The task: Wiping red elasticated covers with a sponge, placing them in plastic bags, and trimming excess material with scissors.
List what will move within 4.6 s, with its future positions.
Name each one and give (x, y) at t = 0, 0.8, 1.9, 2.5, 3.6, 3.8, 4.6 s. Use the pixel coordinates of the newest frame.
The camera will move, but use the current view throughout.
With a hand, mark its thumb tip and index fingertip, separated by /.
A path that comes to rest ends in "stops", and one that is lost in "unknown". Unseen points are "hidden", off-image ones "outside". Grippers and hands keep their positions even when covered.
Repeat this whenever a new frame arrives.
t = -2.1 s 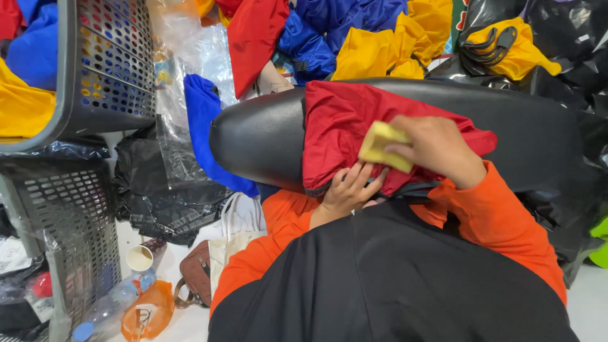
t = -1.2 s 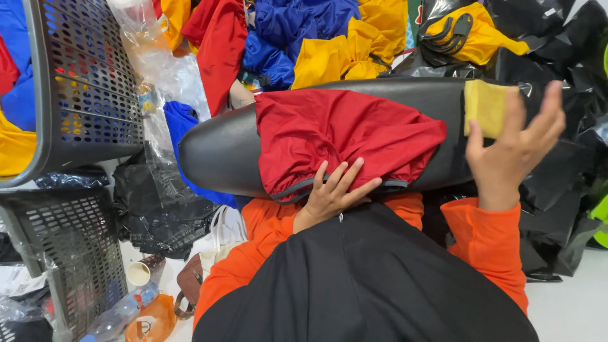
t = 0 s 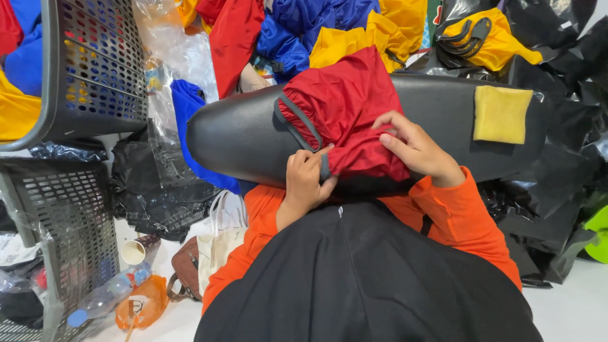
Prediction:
red elasticated cover: (347, 116) (350, 126) (350, 134) (343, 138) (355, 134) (354, 135) (369, 133)
left hand: (339, 173)/(330, 156) (337, 178)/(331, 148) (320, 185)/(318, 155) (330, 175)/(319, 136) (339, 175)/(319, 135) (342, 178)/(323, 136) (336, 176)/(317, 133)
right hand: (384, 135)/(374, 127) (372, 167)/(391, 131) (375, 204)/(362, 155) (383, 129)/(378, 134) (376, 112)/(402, 89) (369, 94)/(382, 88) (474, 79)/(466, 92)

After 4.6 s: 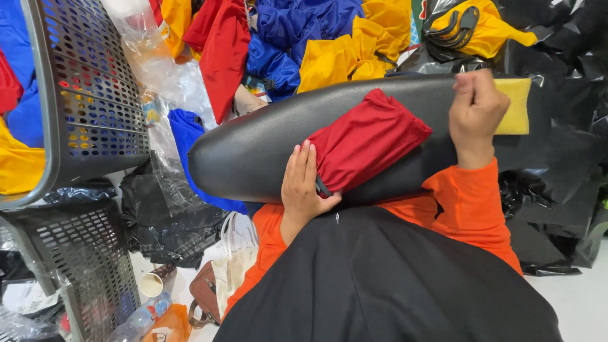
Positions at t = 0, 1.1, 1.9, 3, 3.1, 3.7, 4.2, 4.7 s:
red elasticated cover: (366, 141) (365, 135) (359, 122) (352, 137) (372, 132) (358, 144) (379, 137) (367, 160)
yellow sponge: (510, 106) (491, 104) (352, 143) (379, 146) (329, 163) (389, 138) (466, 115) (466, 115)
left hand: (338, 188)/(313, 148) (342, 175)/(311, 145) (328, 173)/(311, 143) (347, 190)/(355, 183) (348, 191)/(352, 187) (351, 191)/(354, 186) (354, 203)/(359, 205) (358, 207)/(355, 172)
right hand: (464, 74)/(458, 87) (494, 92)/(526, 93) (354, 134)/(358, 119) (374, 147)/(397, 112) (325, 165)/(327, 149) (387, 130)/(401, 115) (363, 211)/(350, 180) (382, 190)/(364, 182)

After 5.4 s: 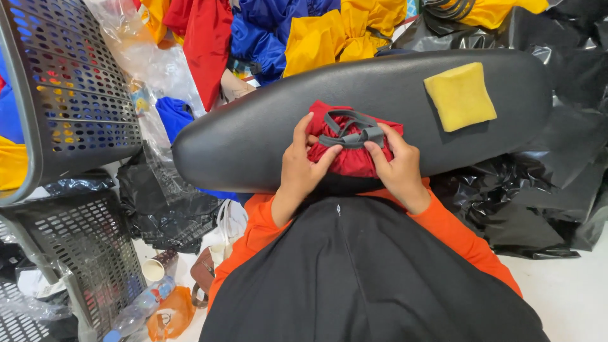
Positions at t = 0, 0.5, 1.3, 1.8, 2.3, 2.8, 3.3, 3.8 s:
red elasticated cover: (353, 141) (350, 132) (319, 176) (308, 128) (345, 100) (350, 104) (345, 108) (338, 111)
clear plastic bag: hidden hidden hidden hidden hidden (150, 129) (127, 179) (179, 180)
left hand: (339, 148)/(310, 115) (327, 141)/(296, 107) (300, 166)/(275, 138) (276, 157)/(263, 147) (163, 164)/(154, 166) (162, 156)/(161, 160) (98, 190)/(106, 185) (147, 206)/(115, 179)
right hand: (369, 143)/(374, 126) (339, 167)/(331, 140) (363, 160)/(326, 144) (326, 146)/(318, 128) (359, 107)/(341, 83) (367, 108)/(345, 87) (360, 116)/(339, 99) (354, 117)/(334, 94)

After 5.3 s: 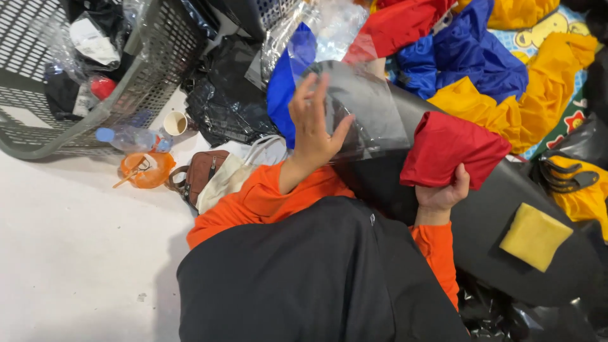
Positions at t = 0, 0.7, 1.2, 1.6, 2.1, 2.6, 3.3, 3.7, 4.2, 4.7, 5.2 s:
red elasticated cover: (453, 152) (455, 156) (462, 161) (456, 159) (452, 159) (450, 159) (451, 158) (452, 158) (451, 165) (457, 189) (381, 205)
clear plastic bag: (350, 109) (345, 109) (353, 110) (354, 91) (405, 73) (395, 84) (373, 100) (353, 90) (357, 100) (366, 98) (379, 107)
left hand: (355, 114)/(325, 77) (339, 143)/(338, 139) (354, 144)/(374, 137) (350, 127)/(359, 108) (357, 68)/(361, 72) (307, 77)/(288, 81) (320, 107)/(343, 102) (318, 88)/(329, 64) (355, 123)/(352, 126) (342, 121)/(360, 109) (355, 121)/(368, 115)
right hand: (463, 165)/(463, 135) (464, 170)/(462, 142) (467, 175)/(473, 147) (468, 171)/(469, 144) (466, 169)/(464, 145) (464, 170)/(465, 144) (464, 169)/(465, 145) (462, 171)/(465, 145) (458, 178)/(460, 151) (450, 201)/(468, 186) (400, 214)/(397, 200)

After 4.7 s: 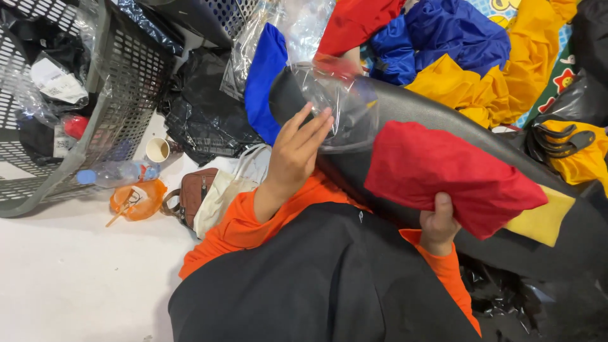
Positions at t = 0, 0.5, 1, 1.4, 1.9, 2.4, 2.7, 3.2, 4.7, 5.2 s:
red elasticated cover: (448, 178) (370, 215) (369, 198) (376, 197) (380, 215) (394, 181) (411, 163) (425, 157) (404, 162) (402, 144)
clear plastic bag: (337, 106) (351, 115) (338, 106) (314, 109) (343, 109) (355, 105) (386, 111) (386, 107) (399, 132) (397, 122)
left hand: (318, 132)/(333, 119) (329, 133)/(341, 126) (306, 116)/(316, 112) (294, 105)/(279, 115) (333, 137)/(348, 117) (376, 171)/(396, 148) (389, 165)/(413, 149) (335, 175)/(329, 164) (374, 192)/(362, 186) (410, 188)/(426, 176)
right hand: (443, 190)/(459, 173) (389, 221)/(384, 207) (384, 201)/(379, 189) (388, 201)/(392, 185) (397, 222)/(396, 205) (405, 184)/(406, 171) (414, 164)/(424, 151) (419, 188)/(418, 193) (414, 195)/(403, 182) (399, 185)/(398, 167)

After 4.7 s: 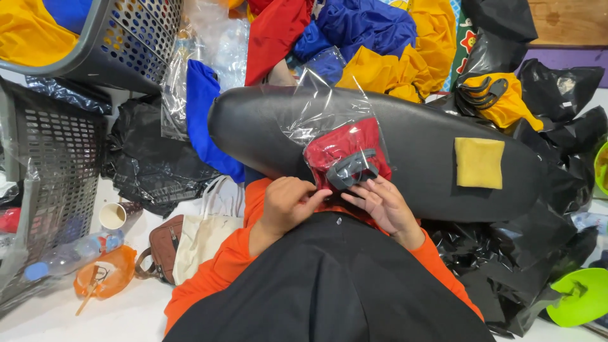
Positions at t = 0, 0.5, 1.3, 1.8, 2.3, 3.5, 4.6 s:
red elasticated cover: (347, 155) (340, 139) (325, 109) (317, 99) (322, 105) (329, 155) (325, 146)
clear plastic bag: (334, 128) (332, 119) (329, 123) (323, 126) (328, 146) (330, 170) (326, 148)
left hand: (328, 192)/(316, 190) (361, 177)/(371, 162) (321, 195)/(319, 187) (309, 200)/(309, 193) (269, 170)/(269, 158) (290, 188)/(297, 185) (339, 186)/(340, 152)
right hand: (368, 181)/(355, 172) (354, 177)/(347, 160) (338, 141)/(341, 125) (325, 151)/(341, 121) (400, 174)/(407, 161) (387, 192)/(376, 198) (316, 171)/(309, 141)

